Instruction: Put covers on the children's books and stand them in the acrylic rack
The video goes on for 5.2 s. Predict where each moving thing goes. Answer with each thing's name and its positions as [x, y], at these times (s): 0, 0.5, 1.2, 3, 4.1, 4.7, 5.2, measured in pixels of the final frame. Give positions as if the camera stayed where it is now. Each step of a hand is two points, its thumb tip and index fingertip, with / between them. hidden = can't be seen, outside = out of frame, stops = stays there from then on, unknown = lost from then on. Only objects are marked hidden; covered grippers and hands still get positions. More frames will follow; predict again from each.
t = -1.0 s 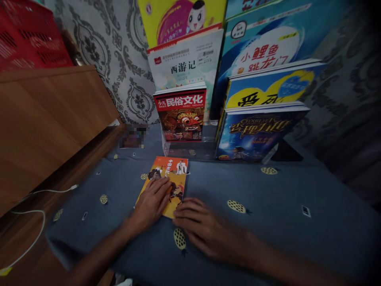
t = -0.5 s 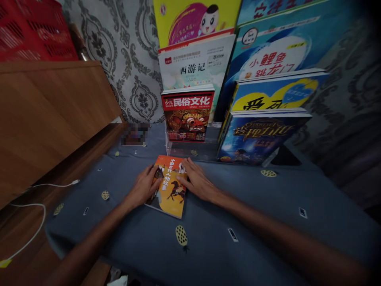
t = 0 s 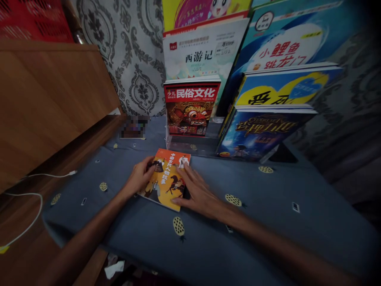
orange book with ancient Chinese figures: [166, 178] [170, 181] [178, 181] [198, 196] [197, 184] [191, 122] [191, 125]
left hand: [155, 166]/[157, 157] [153, 165]/[153, 163] [161, 166]/[162, 163] [159, 175]/[169, 181] [169, 170]/[169, 181] [169, 114]/[173, 115] [171, 117]/[174, 119]
right hand: [171, 201]/[174, 167] [174, 200]/[176, 168] [192, 172]/[191, 160] [231, 205]/[222, 185] [233, 194]/[222, 177] [217, 129]/[213, 113] [215, 128]/[211, 113]

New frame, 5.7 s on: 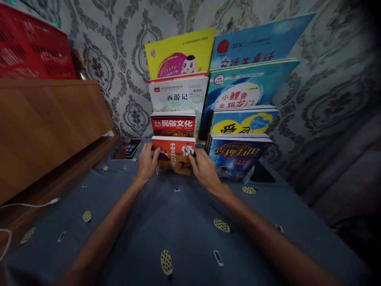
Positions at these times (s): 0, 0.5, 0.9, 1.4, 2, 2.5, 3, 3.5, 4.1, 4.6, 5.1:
black animal book with lion cover: [126, 149] [126, 149] [126, 149] [126, 149] [126, 149] [126, 149] [126, 149] [126, 149] [125, 148] [127, 146] [126, 159]
left hand: [158, 146]/[158, 147] [156, 148]/[158, 149] [155, 148]/[158, 142] [156, 148]/[158, 143] [155, 149]/[156, 143] [156, 149]/[157, 143] [151, 152]/[154, 142] [134, 163]/[135, 159] [131, 155]/[129, 154] [137, 153]/[135, 149] [129, 166]/[128, 164]
right hand: [190, 155]/[186, 151] [193, 156]/[189, 149] [193, 157]/[187, 148] [193, 156]/[188, 146] [194, 156]/[188, 148] [194, 156]/[191, 145] [195, 153]/[199, 138] [161, 205]/[154, 199] stops

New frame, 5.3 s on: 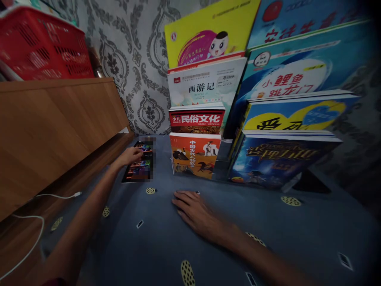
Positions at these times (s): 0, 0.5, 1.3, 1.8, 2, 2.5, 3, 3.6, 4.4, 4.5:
black animal book with lion cover: [139, 167] [140, 169] [156, 217] [168, 222] [173, 220] [183, 225] [198, 236] [209, 237] [218, 241] [220, 242]
left hand: [142, 154]/[142, 158] [145, 161]/[144, 155] [162, 198]/[165, 184] [163, 199]/[165, 187] [165, 198]/[168, 187] [183, 212]/[186, 197] [201, 240]/[203, 214] [205, 237]/[207, 225] [203, 229]/[203, 226] [203, 228]/[203, 226]
right hand: [179, 210]/[170, 204] [178, 211]/[171, 204] [185, 205]/[176, 195] [192, 213]/[183, 202] [194, 211]/[183, 202] [201, 204]/[189, 195] [207, 211]/[193, 201] [218, 221]/[203, 210] [224, 217]/[211, 203] [224, 217]/[211, 203]

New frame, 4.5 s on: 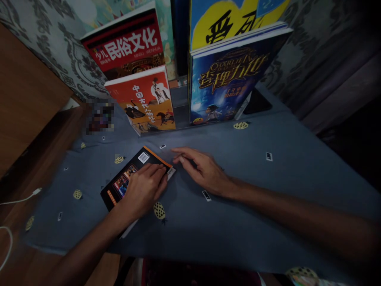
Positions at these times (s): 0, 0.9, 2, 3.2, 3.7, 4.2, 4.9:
black animal book with lion cover: [138, 188] [135, 188] [138, 189] [124, 170] [125, 170] [123, 170] [120, 171]
left hand: [166, 174]/[168, 172] [159, 170]/[162, 164] [144, 157]/[148, 152] [121, 151]/[122, 148] [127, 163]/[142, 156] [129, 190]/[143, 184] [136, 200]/[140, 190]
right hand: [181, 158]/[168, 150] [175, 169]/[168, 174] [173, 172]/[163, 173] [144, 147]/[141, 146] [146, 148]/[139, 144] [146, 149]/[139, 144] [154, 187]/[136, 186]

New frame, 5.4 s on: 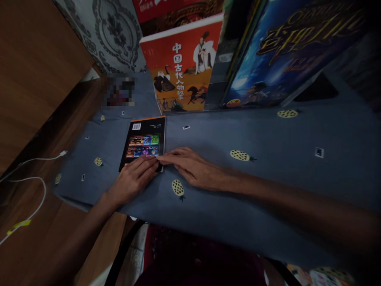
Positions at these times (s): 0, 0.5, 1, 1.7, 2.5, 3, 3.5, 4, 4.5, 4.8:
black animal book with lion cover: [144, 144] [145, 145] [144, 145] [143, 145] [144, 147] [149, 144] [149, 143] [142, 130] [154, 149] [153, 150]
left hand: [156, 173]/[163, 165] [153, 172]/[164, 164] [155, 174]/[164, 166] [124, 177]/[128, 163] [135, 134]/[132, 126] [138, 130]/[134, 135] [142, 129]/[136, 134] [122, 126]/[128, 124] [136, 142]/[138, 145] [133, 143]/[139, 145]
right hand: [176, 166]/[153, 160] [174, 166]/[153, 156] [174, 175]/[151, 174] [174, 181]/[157, 181] [173, 180]/[157, 183] [174, 180]/[161, 182] [172, 179]/[160, 183] [173, 173]/[158, 175] [189, 137]/[174, 127] [185, 143]/[173, 141]

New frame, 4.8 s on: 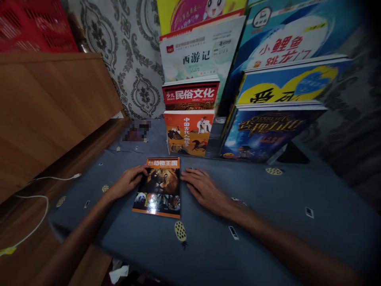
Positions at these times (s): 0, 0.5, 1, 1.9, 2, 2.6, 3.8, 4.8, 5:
black animal book with lion cover: [160, 185] [159, 185] [158, 186] [150, 182] [150, 182] [152, 182] [162, 178] stops
left hand: [144, 175]/[147, 178] [155, 169]/[161, 165] [173, 170]/[176, 167] [175, 174]/[173, 175] [176, 174]/[174, 175] [177, 175]/[174, 175] [167, 178]/[174, 175] [169, 205]/[175, 199] [170, 207]/[176, 200]
right hand: [188, 184]/[178, 179] [186, 188]/[176, 183] [182, 193]/[173, 193] [193, 172]/[185, 159] [193, 173]/[185, 159] [191, 175]/[181, 163] [178, 166]/[176, 159] [182, 189]/[170, 181] [184, 200]/[172, 193]

